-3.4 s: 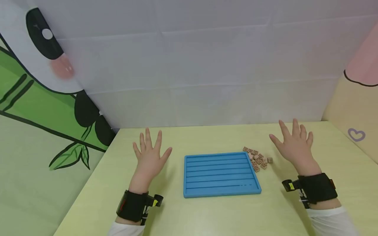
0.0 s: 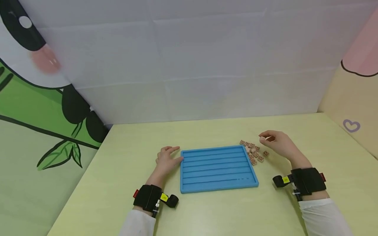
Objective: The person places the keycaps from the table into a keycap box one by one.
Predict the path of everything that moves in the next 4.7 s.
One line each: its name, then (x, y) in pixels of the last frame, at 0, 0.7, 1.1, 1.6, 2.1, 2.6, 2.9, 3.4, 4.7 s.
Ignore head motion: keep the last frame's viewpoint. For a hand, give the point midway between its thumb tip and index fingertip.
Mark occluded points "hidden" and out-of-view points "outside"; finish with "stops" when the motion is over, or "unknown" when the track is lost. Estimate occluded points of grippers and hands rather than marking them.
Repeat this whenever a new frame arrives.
small beige keycap: (263, 138) (261, 142) (258, 143) (242, 139) (220, 138) (198, 149) (193, 150) (190, 152) (184, 152)
right hand: (253, 138) (252, 144) (248, 144) (235, 140) (214, 139) (191, 150) (187, 151) (185, 152) (179, 153)

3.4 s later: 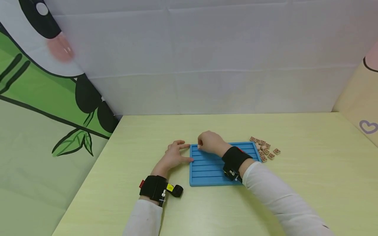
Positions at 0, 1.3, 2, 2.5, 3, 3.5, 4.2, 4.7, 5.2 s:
right hand: (194, 147) (188, 147) (189, 147) (201, 140) (220, 129) (243, 131) (249, 139) (249, 142) (249, 143)

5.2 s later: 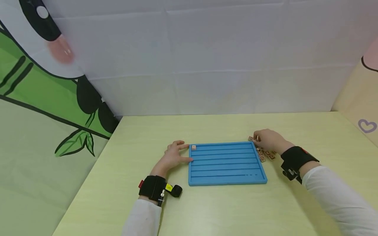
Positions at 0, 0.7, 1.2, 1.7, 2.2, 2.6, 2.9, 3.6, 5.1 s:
small beige keycap: (256, 139) (258, 133) (257, 139) (258, 136) (256, 133) (254, 132) (254, 134) (253, 134) (247, 138)
right hand: (248, 142) (249, 135) (249, 139) (248, 136) (245, 133) (244, 133) (243, 136) (242, 133) (239, 142)

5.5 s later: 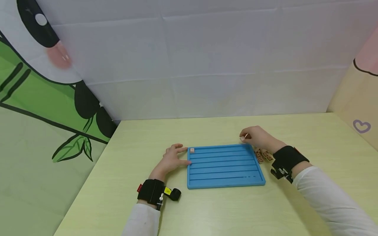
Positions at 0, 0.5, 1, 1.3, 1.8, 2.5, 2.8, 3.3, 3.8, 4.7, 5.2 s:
small beige keycap: (243, 138) (231, 126) (210, 129) (207, 136) (208, 139) (207, 135) (205, 135) (201, 140) stops
right hand: (235, 139) (224, 127) (204, 131) (201, 137) (203, 140) (203, 135) (201, 135) (196, 140) (194, 140) stops

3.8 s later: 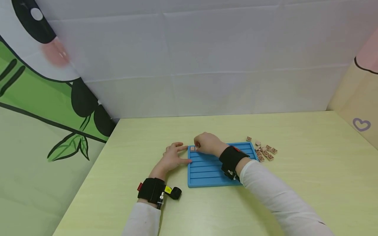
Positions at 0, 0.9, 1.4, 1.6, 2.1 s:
right hand: (191, 149) (189, 148) (190, 147) (196, 144) (220, 134)

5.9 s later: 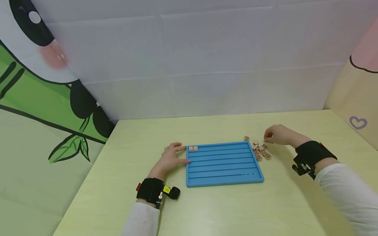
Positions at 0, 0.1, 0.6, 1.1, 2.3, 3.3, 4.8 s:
small beige keycap: (266, 140) (264, 138) (248, 136) (244, 134) (227, 135) (207, 147) (202, 148)
right hand: (258, 141) (257, 139) (242, 137) (235, 134) (219, 135) (200, 146) (196, 148)

